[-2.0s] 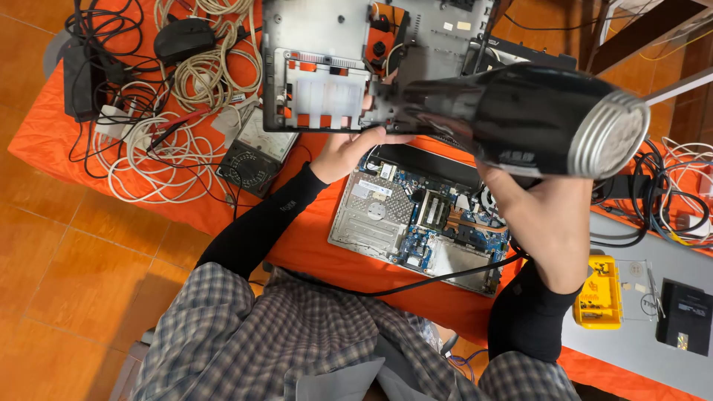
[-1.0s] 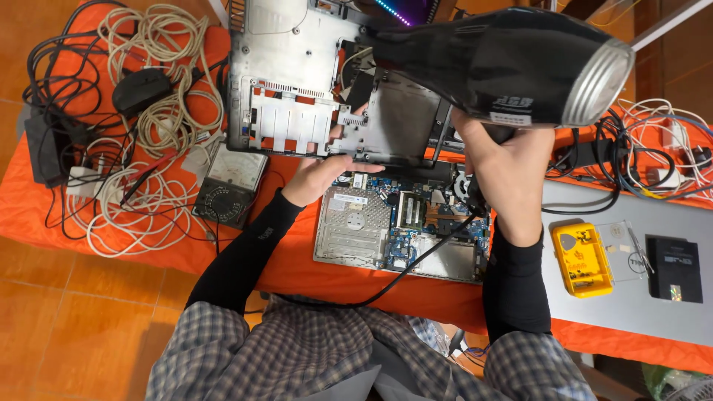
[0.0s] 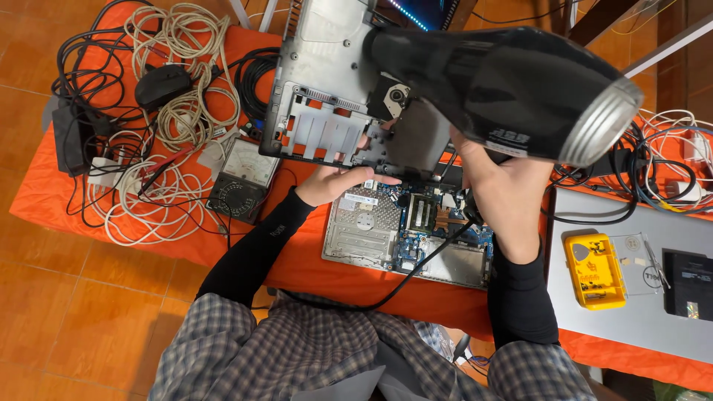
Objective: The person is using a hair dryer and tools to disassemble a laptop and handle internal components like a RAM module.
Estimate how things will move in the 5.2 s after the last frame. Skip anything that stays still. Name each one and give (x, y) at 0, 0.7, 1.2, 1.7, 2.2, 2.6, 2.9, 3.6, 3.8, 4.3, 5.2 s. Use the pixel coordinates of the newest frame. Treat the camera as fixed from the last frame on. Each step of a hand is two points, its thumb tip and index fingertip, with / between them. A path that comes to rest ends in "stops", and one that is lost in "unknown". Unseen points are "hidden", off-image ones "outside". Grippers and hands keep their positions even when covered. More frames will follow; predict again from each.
black hair dryer: (507, 95) (553, 89) (497, 111) (551, 90) (555, 85) (518, 93) (501, 96) (522, 85) (520, 86) (544, 72) (555, 74)
black laptop bottom case with silver lining: (362, 95) (384, 108) (370, 124) (381, 107) (381, 102) (367, 100) (359, 100) (366, 98) (362, 91) (340, 87) (348, 95)
left hand: (367, 173)/(374, 146) (383, 195)/(396, 181) (382, 194)/(399, 183) (383, 197)/(390, 200) (381, 186)/(398, 154) (372, 177)/(361, 172) (369, 169)/(357, 166) (372, 176)/(376, 171) (370, 170)/(383, 138) (351, 156)/(365, 122) (352, 164)/(368, 136)
right hand: (456, 133)/(476, 115) (479, 124)/(486, 118) (438, 157)/(441, 152) (484, 128)/(494, 120) (492, 124)/(499, 119) (460, 135)/(474, 127) (454, 144)/(460, 137) (468, 130)/(474, 125) (469, 131)/(476, 126) (495, 115)/(499, 116) (510, 112)/(511, 115)

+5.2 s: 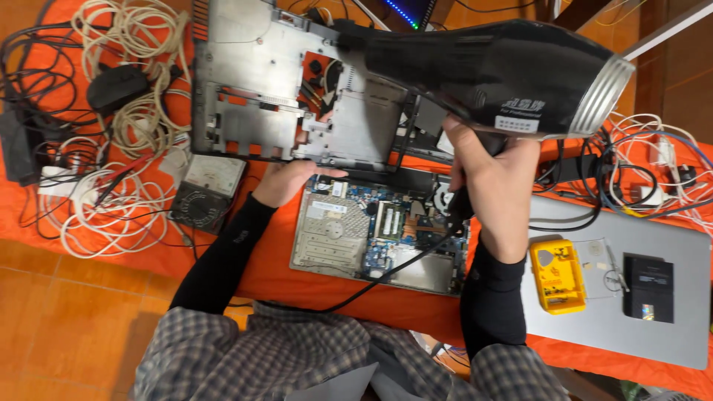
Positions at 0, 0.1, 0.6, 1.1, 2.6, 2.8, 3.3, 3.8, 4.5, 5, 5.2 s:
black hair dryer: (496, 80) (484, 81) (448, 79) (461, 98) (370, 164) (358, 166) (392, 139) (415, 135) (451, 130) (458, 112) (458, 101)
black laptop bottom case with silver lining: (303, 91) (304, 87) (292, 86) (326, 110) (310, 78) (300, 73) (294, 76) (305, 103) (290, 117) (279, 103) (263, 99)
left hand: (311, 164)/(328, 134) (314, 168)/(335, 150) (313, 171)/(325, 137) (337, 200)/(351, 183) (331, 183)/(336, 176) (317, 169)/(322, 164) (315, 168)/(313, 166) (325, 187)/(332, 178) (327, 202)/(340, 198) (314, 189)/(302, 198) (311, 180)/(315, 174)
right hand: (451, 120)/(453, 124) (446, 126)/(449, 129) (406, 127)/(413, 125) (401, 138)/(412, 138) (358, 219)/(330, 204) (337, 221)/(340, 189) (357, 191)/(367, 174) (368, 180)/(380, 165) (389, 175)/(390, 170) (401, 152)/(407, 152) (404, 148)/(411, 149)

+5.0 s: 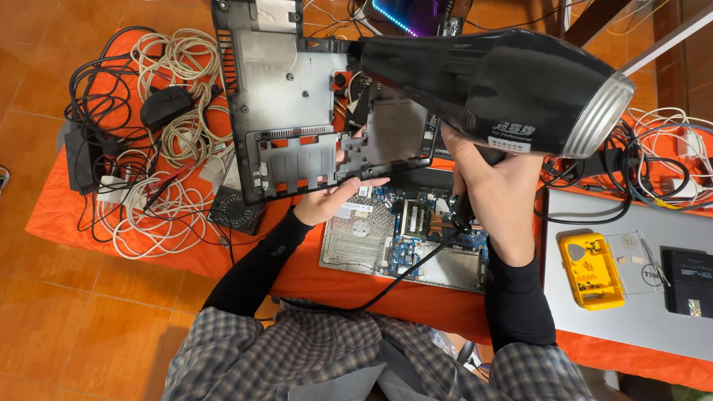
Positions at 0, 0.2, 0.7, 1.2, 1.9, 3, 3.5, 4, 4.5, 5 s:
black hair dryer: (501, 91) (500, 83) (478, 103) (478, 99) (537, 70) (581, 62) (567, 54) (494, 84) (342, 88) (345, 105)
black laptop bottom case with silver lining: (323, 106) (312, 101) (270, 98) (252, 102) (278, 112) (295, 113) (242, 99) (220, 99) (178, 94) (232, 93)
left hand: (354, 184)/(341, 193) (352, 174)/(356, 168) (335, 156)/(339, 132) (328, 149)/(336, 132) (345, 169)/(348, 149) (347, 180)/(351, 168) (314, 147)/(295, 106) (256, 127)/(271, 113) (223, 121)/(202, 85) (271, 164)/(237, 119)
right hand: (448, 132)/(453, 132) (450, 128)/(456, 130) (441, 161)/(449, 151) (446, 152)/(452, 144) (483, 116)/(486, 120) (524, 92)/(524, 95) (537, 83)/(531, 110) (484, 101)/(481, 96) (337, 104)/(342, 109) (314, 118)/(308, 114)

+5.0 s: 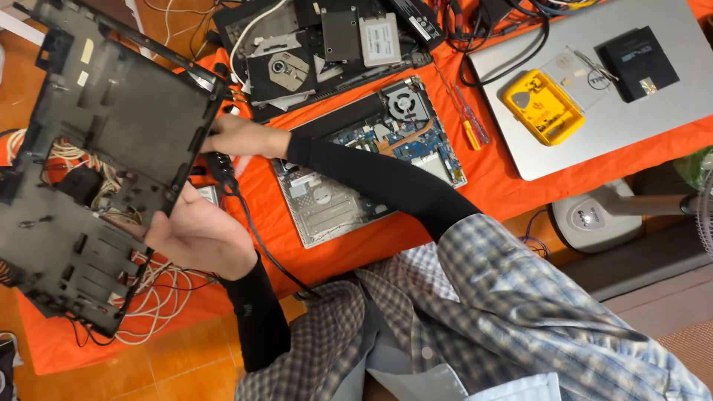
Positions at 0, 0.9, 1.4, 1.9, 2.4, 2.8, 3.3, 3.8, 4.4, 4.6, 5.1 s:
black hair dryer: (214, 111) (170, 152) stops
black laptop bottom case with silver lining: (98, 167) (455, 57) (557, 16) (549, 31) (536, 36) stops
left hand: (160, 216)/(96, 195) (419, 291)/(432, 261) outside outside outside outside (358, 306)/(364, 304) (366, 311)/(370, 297) (292, 216)/(275, 202) (290, 218)/(277, 205) (296, 229)/(277, 222)
right hand: (192, 142)/(189, 141) (565, 87)/(563, 94) (643, 45)/(631, 53) (645, 45)/(625, 55) (637, 73)/(624, 70) (514, 128)/(514, 107) (453, 147)/(446, 136) (441, 162)/(434, 150) stops

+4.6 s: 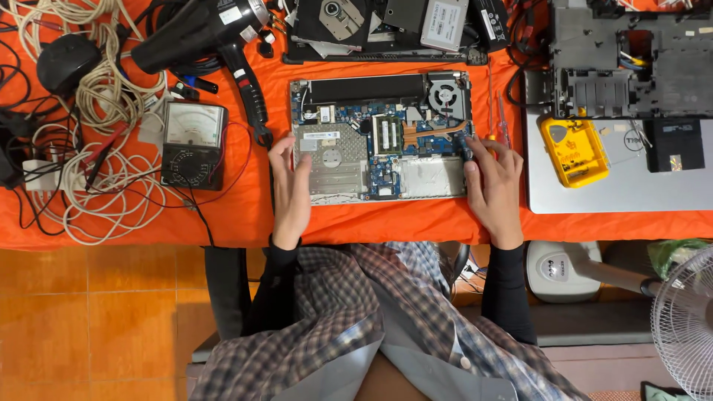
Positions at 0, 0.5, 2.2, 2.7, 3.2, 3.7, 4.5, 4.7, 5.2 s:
screwdriver with clear purple handle: (502, 120) (502, 120) (287, 223) (251, 274) (358, 109) (467, 43) (468, 29) (480, 32) (425, 99)
left hand: (305, 160)/(295, 141) (308, 173)/(290, 158) unknown
right hand: (470, 165)/(469, 143) (475, 163)/(475, 143) (253, 183)/(279, 188) (211, 249)/(259, 248) (356, 113)/(345, 111) (463, 58)/(449, 50) (465, 47)/(450, 46) (471, 51)/(467, 38) (439, 105)/(438, 96)

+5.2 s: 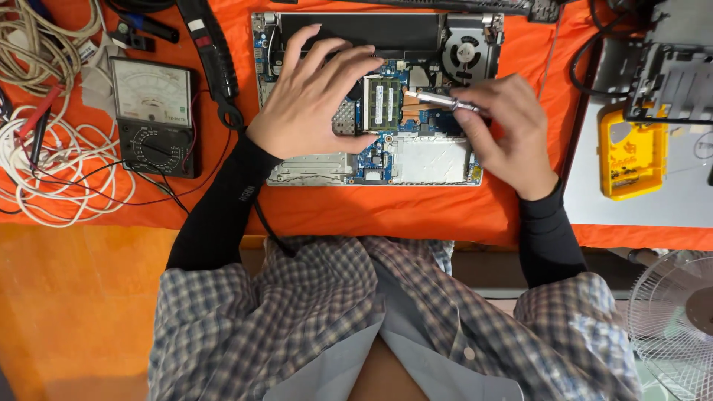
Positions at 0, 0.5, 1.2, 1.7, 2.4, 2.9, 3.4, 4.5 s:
screwdriver with clear purple handle: (443, 101) (424, 146) (421, 150) (419, 152) (416, 151) (414, 150) (413, 150) (450, 114)
left hand: (370, 139)/(374, 60) (371, 144)/(372, 81) stops
right hand: (461, 110)/(463, 95) (426, 153)/(431, 139) (417, 155)/(421, 146) (415, 155)/(420, 148) (414, 157)/(418, 150) (414, 159)/(416, 151) (412, 160)/(415, 153) (453, 122)/(456, 115)

